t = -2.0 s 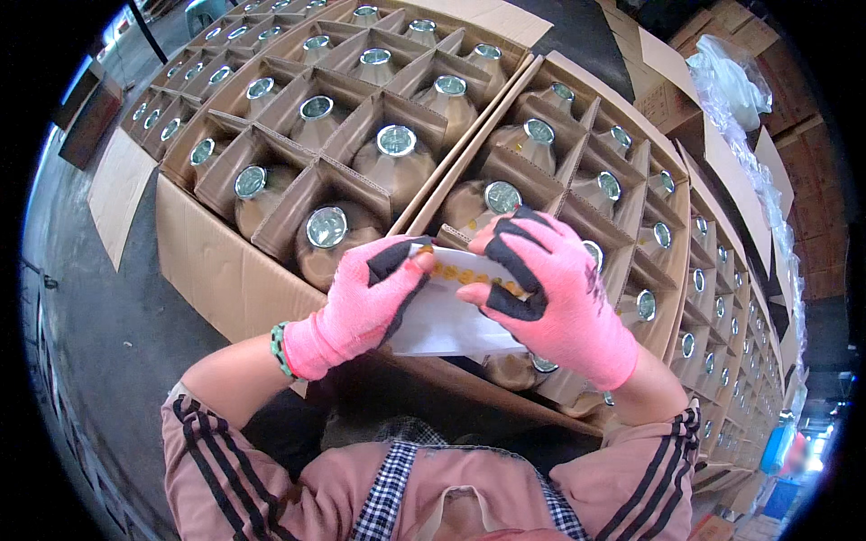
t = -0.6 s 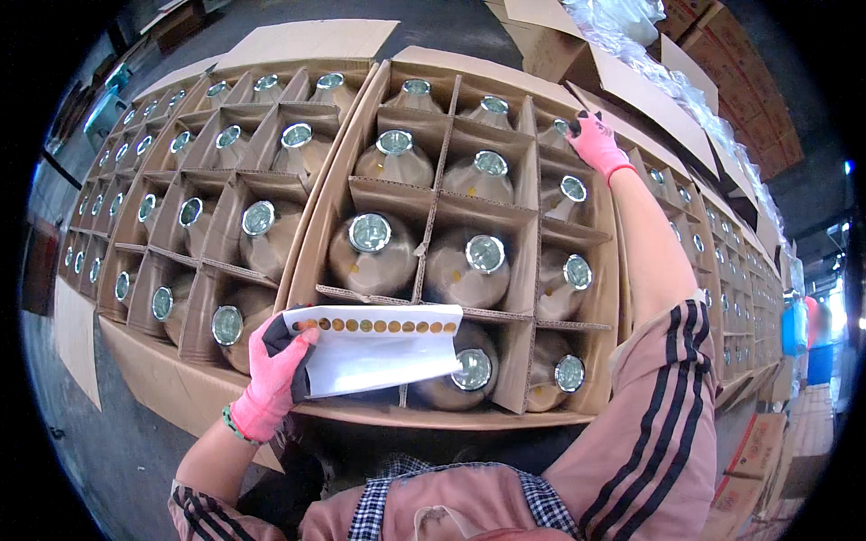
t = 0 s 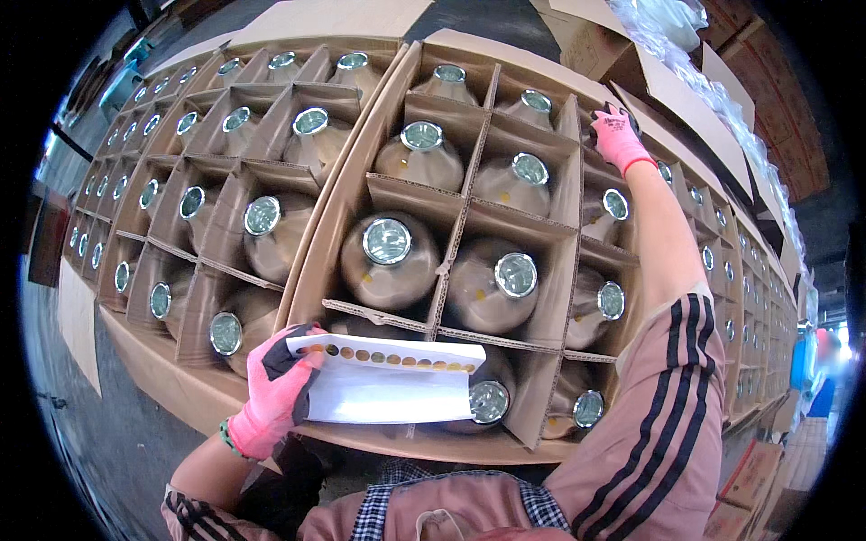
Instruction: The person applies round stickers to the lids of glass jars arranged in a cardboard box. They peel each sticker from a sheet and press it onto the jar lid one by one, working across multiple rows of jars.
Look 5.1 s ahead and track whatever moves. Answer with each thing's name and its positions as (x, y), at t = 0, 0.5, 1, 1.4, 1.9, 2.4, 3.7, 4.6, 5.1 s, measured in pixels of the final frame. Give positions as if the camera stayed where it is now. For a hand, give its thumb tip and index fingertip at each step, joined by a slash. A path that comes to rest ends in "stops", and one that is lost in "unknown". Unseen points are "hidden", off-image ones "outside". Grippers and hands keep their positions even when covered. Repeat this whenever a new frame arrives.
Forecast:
white sheet of round gold stickers: (388, 379) (381, 362) (401, 451) (410, 471) (414, 480) (409, 480) (393, 468) (399, 473) (388, 446)
left hand: (316, 360)/(317, 334) (312, 349)/(316, 326) (323, 426)/(324, 415) (333, 444)/(331, 417) (348, 477)/(341, 433) (328, 445)/(326, 422) (325, 427)/(322, 412) (325, 430)/(323, 414) (310, 406)/(308, 393)
right hand: (603, 141)/(597, 130) (547, 234)/(555, 195) (497, 419)/(501, 389) (486, 452)/(499, 413) (480, 455)/(500, 429) (478, 450)/(483, 438) (479, 440)/(482, 429) (491, 431)/(500, 424) (514, 429)/(519, 422)

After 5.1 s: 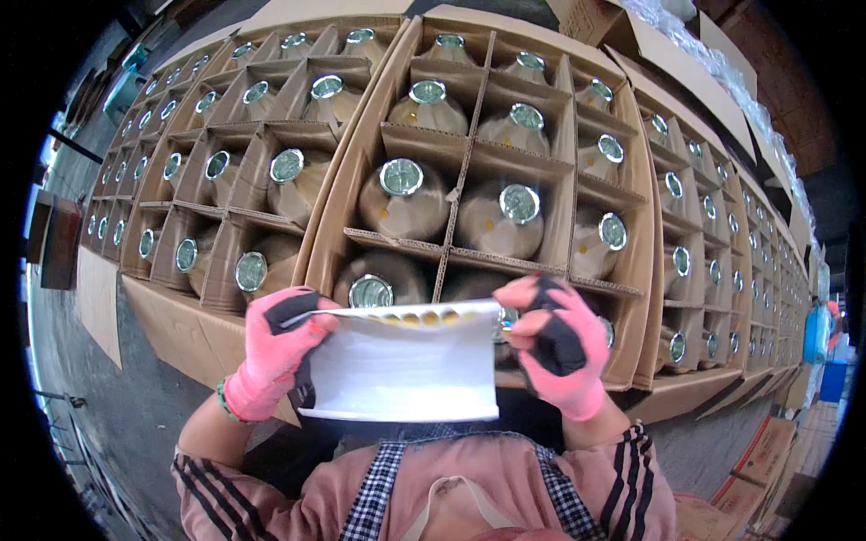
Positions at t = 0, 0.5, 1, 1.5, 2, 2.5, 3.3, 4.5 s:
white sheet of round gold stickers: (403, 361) (353, 306) (351, 319) (350, 304) (341, 309) (337, 306) (343, 314) (410, 389)
left hand: (329, 320)/(327, 312) (287, 281)/(289, 278) (293, 286)/(296, 286) (291, 277)/(294, 270) (295, 279)/(296, 266) (293, 279)/(296, 267) (298, 283)/(306, 284) (337, 343)/(337, 327)
right hand: (522, 331)/(525, 315) (533, 66)/(544, 59) (527, 69)/(521, 54) (384, 207)/(383, 171) (386, 247)/(379, 225) (401, 245)/(377, 228) (447, 55)/(450, 45) (484, 373)/(480, 305)

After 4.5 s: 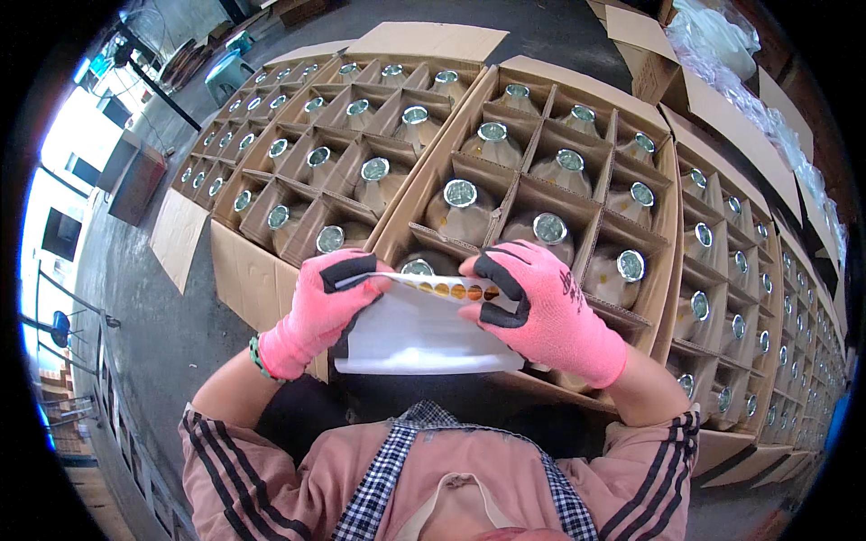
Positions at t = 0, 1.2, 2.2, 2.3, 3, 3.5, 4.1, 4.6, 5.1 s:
white sheet of round gold stickers: (422, 325) (208, 280) (253, 321) (254, 320) (261, 289) (251, 281) stops
left hand: (383, 284)/(386, 277) (210, 263)/(217, 253) (236, 324)/(235, 311) (237, 323)/(236, 310) (253, 279)/(255, 269) (252, 276)/(254, 265) (249, 271)/(252, 266) (252, 265)/(258, 262) (255, 262)/(261, 258)
right hand: (474, 320)/(479, 270) (230, 257)/(216, 241) (337, 275)/(336, 267) (340, 276)/(339, 268) (279, 239)/(283, 219) (265, 281)/(266, 263) (267, 269)/(264, 254) (267, 277)/(257, 263) (264, 283)/(256, 268)

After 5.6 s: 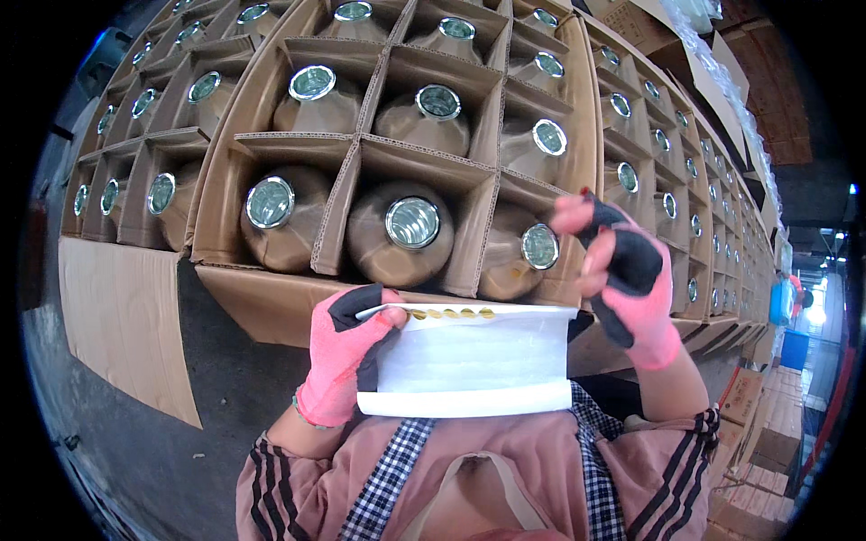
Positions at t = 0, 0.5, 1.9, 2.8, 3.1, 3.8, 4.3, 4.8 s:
white sheet of round gold stickers: (470, 358) (476, 367) (470, 352) (472, 338) (474, 340) (480, 329) (483, 328) (441, 339)
round gold sticker: (586, 192) hidden (529, 156) stops
right hand: (578, 288)/(585, 276) (528, 157)/(530, 147) (526, 321)/(527, 299) (534, 74)/(538, 60) (531, 49)/(542, 46) (526, 92)/(523, 77) (561, 49)/(569, 45) (488, 316)/(493, 287)

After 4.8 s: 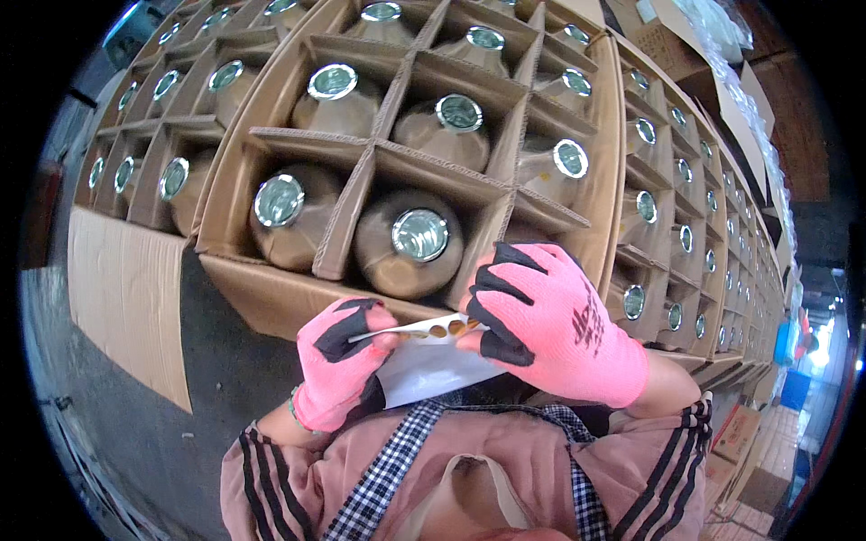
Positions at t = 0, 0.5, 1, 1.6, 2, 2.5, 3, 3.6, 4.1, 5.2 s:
white sheet of round gold stickers: (433, 358) (432, 358) (438, 346) (461, 338) (472, 326) (479, 317) (462, 330) (436, 359) (415, 342) (459, 310)
left hand: (393, 343)/(386, 326) (393, 356)/(393, 341) (396, 335)/(387, 318) (383, 323)/(375, 319) (402, 322)/(391, 314) (416, 327)/(392, 322) (401, 323)/(389, 319) (386, 341)/(379, 327) (371, 324)/(367, 311) (392, 312)/(385, 301)
right hand: (482, 341)/(488, 313) (497, 345)/(508, 320) (489, 323)/(503, 298) (566, 185)/(566, 157) (564, 37)/(574, 34) (560, 34)/(555, 22) (516, 244)/(514, 203) (475, 322)/(485, 299) (488, 323)/(466, 305) (489, 4)/outside

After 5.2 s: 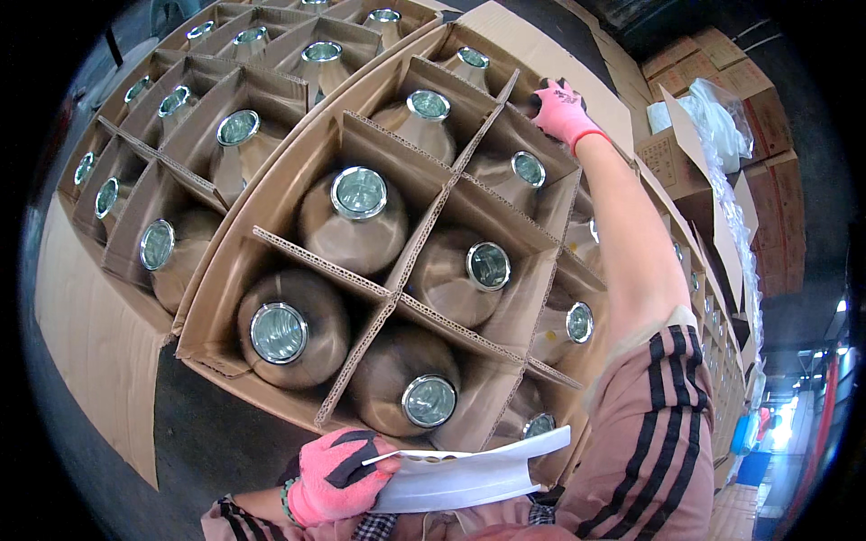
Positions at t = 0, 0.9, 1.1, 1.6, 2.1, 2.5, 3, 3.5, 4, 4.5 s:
white sheet of round gold stickers: (463, 473) (425, 504) (418, 525) outside (425, 533) (437, 529) (436, 526) outside outside outside
left hand: (396, 464)/(391, 454) (394, 487)/(391, 478) (388, 508)/(385, 501) (372, 527)/(368, 515) (366, 510)/(363, 500) (377, 510)/(376, 498) (375, 507)/(374, 497) (362, 516)/(359, 506) outside/(366, 530) (361, 540)/(360, 532)
right hand: (538, 115)/(536, 102) (477, 490)/(480, 476) (462, 519)/(483, 505) (460, 537)/(459, 531) (493, 527)/(483, 525) (506, 166)/(509, 151) (516, 151)/(521, 133) (435, 522)/(433, 511) outside/(436, 539) outside

